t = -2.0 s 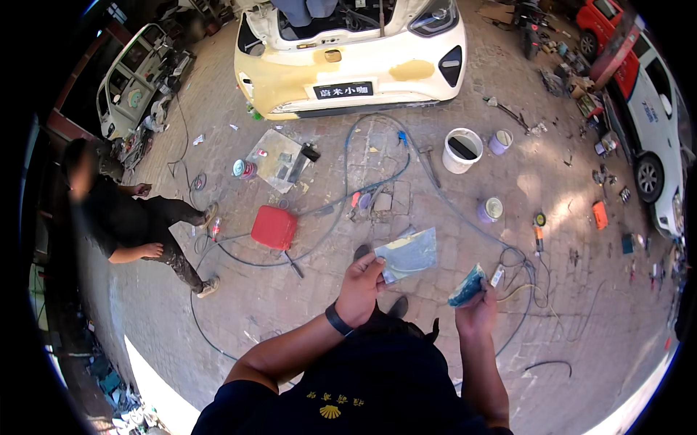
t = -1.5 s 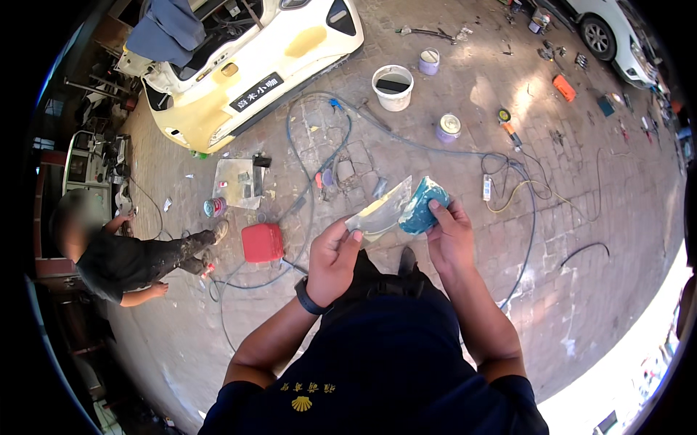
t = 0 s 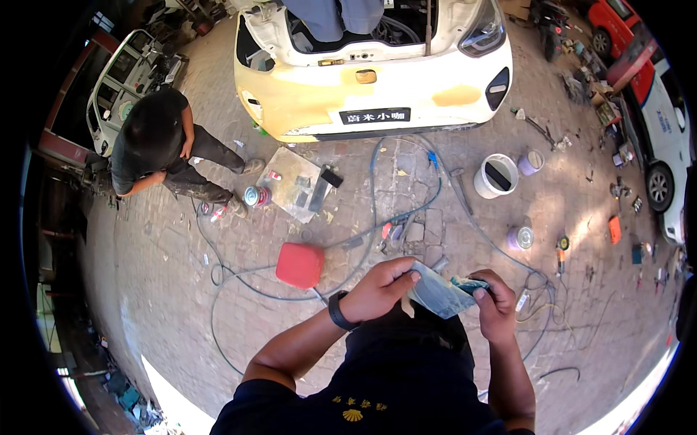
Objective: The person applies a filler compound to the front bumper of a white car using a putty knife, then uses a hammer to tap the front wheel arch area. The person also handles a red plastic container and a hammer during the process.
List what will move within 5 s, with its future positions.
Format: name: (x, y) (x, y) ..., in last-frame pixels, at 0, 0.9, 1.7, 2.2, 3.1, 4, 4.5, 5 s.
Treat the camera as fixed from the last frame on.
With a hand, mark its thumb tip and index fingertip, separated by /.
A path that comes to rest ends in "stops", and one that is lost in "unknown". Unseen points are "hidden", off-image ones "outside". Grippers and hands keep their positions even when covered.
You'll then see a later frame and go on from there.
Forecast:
wide gray metal scraper: (439, 293) (343, 151) (290, 166) (287, 164) (287, 158) stops
teal plastic putty spreader: (470, 285) (364, 135) (380, 80) (373, 83) (358, 95) (348, 99) (357, 105) (365, 102)
left hand: (416, 276)/(422, 278) (339, 154)/(345, 148) (275, 165)/(282, 165) (272, 162)/(279, 162) (273, 156)/(281, 156) (274, 153)/(280, 153) stops
right hand: (475, 290)/(470, 281) (369, 132)/(368, 127) (380, 79)/(384, 78) (373, 82)/(377, 81) (361, 91)/(362, 93) (355, 97)/(358, 99) (361, 102)/(363, 104) (368, 97)/(370, 99)

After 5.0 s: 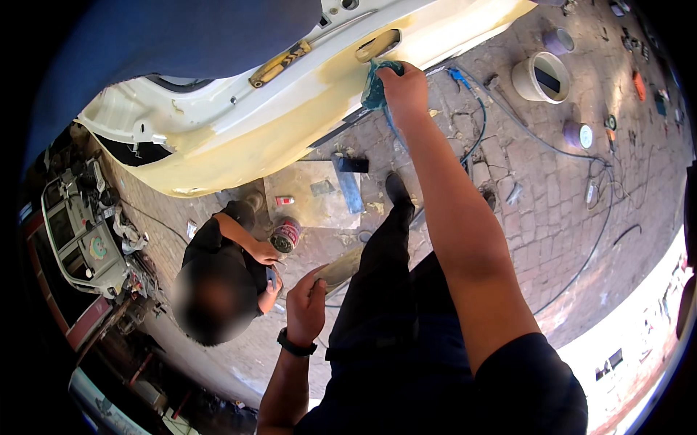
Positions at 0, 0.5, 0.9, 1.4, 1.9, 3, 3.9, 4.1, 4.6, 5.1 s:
teal plastic putty spreader: (379, 84) (348, 94) (355, 97) (381, 85) (372, 96) (332, 102) (353, 92) (340, 90) (363, 87) (356, 91)
right hand: (381, 73)/(380, 72) (358, 82)/(357, 80) (364, 84)/(364, 84) (388, 77)/(392, 75) (378, 82)/(377, 80) (345, 88)/(345, 87) (362, 82)/(362, 78) (353, 78)/(352, 72) (369, 71)/(366, 66) (363, 80)/(364, 75)

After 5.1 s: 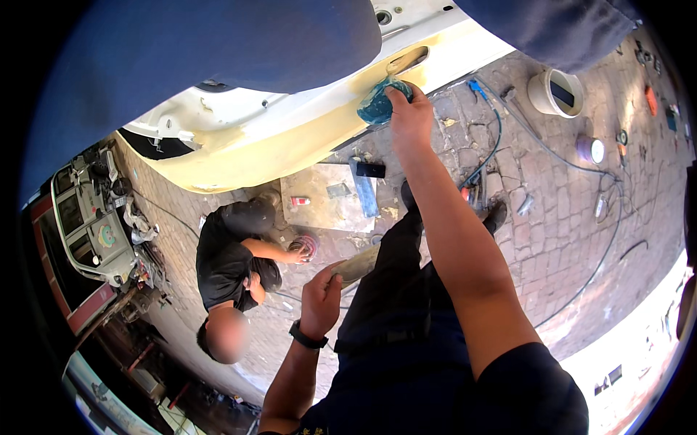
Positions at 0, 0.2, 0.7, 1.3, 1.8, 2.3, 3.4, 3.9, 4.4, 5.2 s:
wide gray metal scraper: (357, 266) (356, 266) (360, 264) (364, 265) (369, 268) (391, 274) (561, 358) (514, 400) (523, 423) (554, 418)
teal plastic putty spreader: (382, 101) (376, 113) (371, 109) (378, 110) (379, 86) (428, 191) (585, 334) (541, 396) (527, 421) (569, 398)
left hand: (339, 277)/(344, 264) (338, 277)/(343, 265) (340, 276)/(346, 264) (345, 276)/(350, 264) (353, 279)/(359, 267) (366, 285)/(371, 274) (539, 368)/(544, 359) (493, 407)/(499, 400) (505, 426)/(510, 422) (545, 421)/(548, 415)
right hand: (390, 90)/(390, 86) (386, 101)/(385, 98) (381, 100)/(382, 96) (385, 99)/(388, 95) (392, 75)/(393, 70) (435, 179)/(431, 160) (586, 337)/(582, 333) (542, 399)/(539, 392) (523, 420)/(520, 422) (557, 403)/(548, 397)

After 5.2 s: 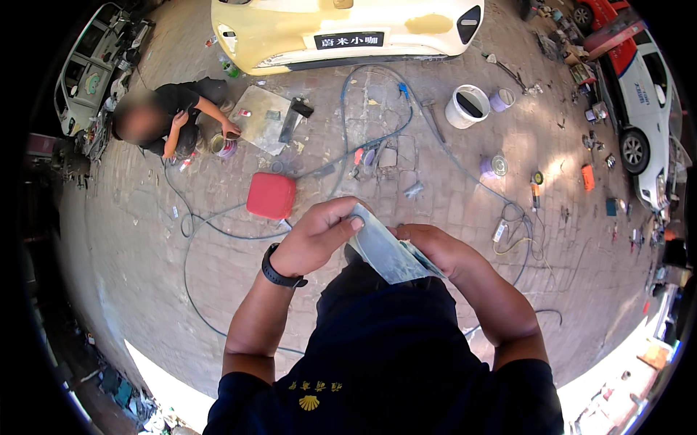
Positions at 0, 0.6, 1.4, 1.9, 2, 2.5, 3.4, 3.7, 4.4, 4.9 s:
wide gray metal scraper: (387, 249) (371, 221) (374, 249) (383, 220) (388, 228) (379, 228) (385, 208) (383, 219) (394, 242) (386, 246)
teal plastic putty spreader: (421, 257) (433, 231) (422, 251) (422, 237) (432, 218) (426, 228) (415, 212) (408, 222) (428, 219) (422, 233)
left hand: (363, 222)/(371, 222) (338, 201)/(347, 199) (345, 222)/(358, 217) (358, 215)/(371, 205) (360, 218)/(375, 208) (352, 216)/(364, 205) (362, 231)/(368, 215) (374, 238)/(380, 216) (363, 223)/(371, 228) (356, 227)/(365, 224)
right hand: (392, 229)/(379, 240) (409, 203)/(416, 231) (403, 216)/(408, 247) (428, 212)/(424, 221) (443, 206)/(437, 210) (434, 221)/(431, 215) (421, 207)/(416, 205) (413, 218)/(408, 213) (438, 222)/(431, 210) (431, 235)/(425, 231)

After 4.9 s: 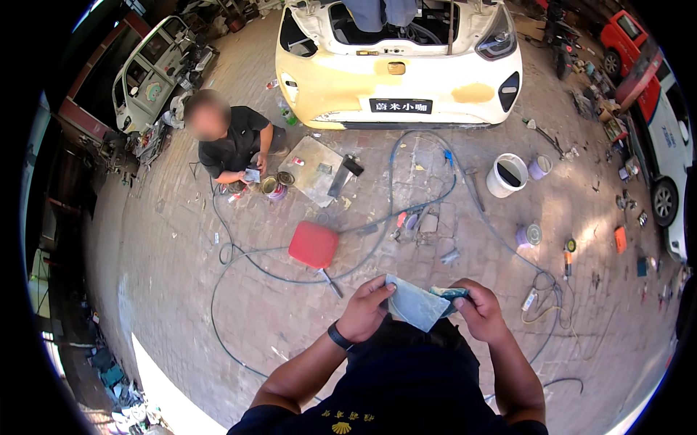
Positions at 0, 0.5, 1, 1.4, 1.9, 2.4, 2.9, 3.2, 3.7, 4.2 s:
wide gray metal scraper: (416, 303) (390, 261) (416, 271) (397, 286) (387, 281) (399, 296) (446, 335) (489, 359) (502, 360) hidden
teal plastic putty spreader: (450, 295) (451, 296) (468, 280) (453, 286) (434, 292) (437, 327) (459, 346) (492, 370) (501, 373) hidden
left hand: (392, 284)/(401, 283) (366, 255)/(383, 246) (381, 271)/(396, 261) (365, 281)/(378, 280) (360, 282)/(372, 277) (385, 309)/(392, 301) (435, 358)/(442, 350) (477, 380)/(482, 372) (487, 378)/(492, 370) (432, 368)/(436, 358)
right hand: (457, 297)/(453, 293) (463, 288)/(456, 281) (479, 275)/(474, 268) (462, 279)/(457, 272) (443, 286)/(438, 278) (448, 325)/(446, 315) (465, 348)/(462, 341) (496, 372)/(490, 369) (506, 394)/(508, 389) outside/(553, 430)

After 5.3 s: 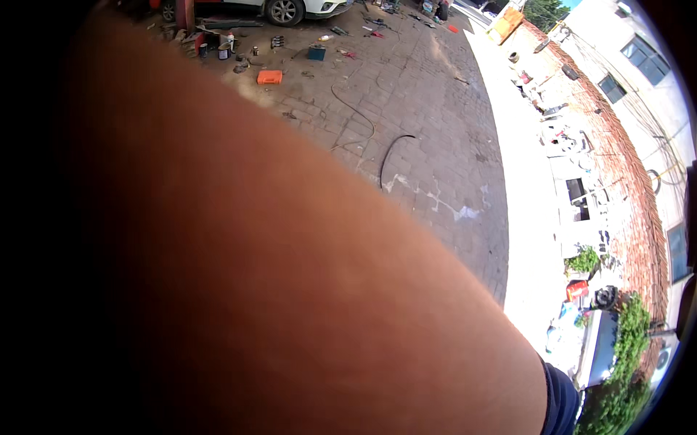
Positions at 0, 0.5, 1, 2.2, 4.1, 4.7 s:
wide gray metal scraper: hidden (204, 348) (210, 302) (170, 218) (275, 24) (252, 12)
teal plastic putty spreader: hidden (218, 345) (227, 302) (198, 177) (292, 18) (262, 2)
left hand: (221, 366)/(220, 360) (217, 365)/(212, 358) (220, 332)/(218, 322) (156, 241)/(161, 226) (262, 28)/(267, 29) (245, 13)/(246, 15)

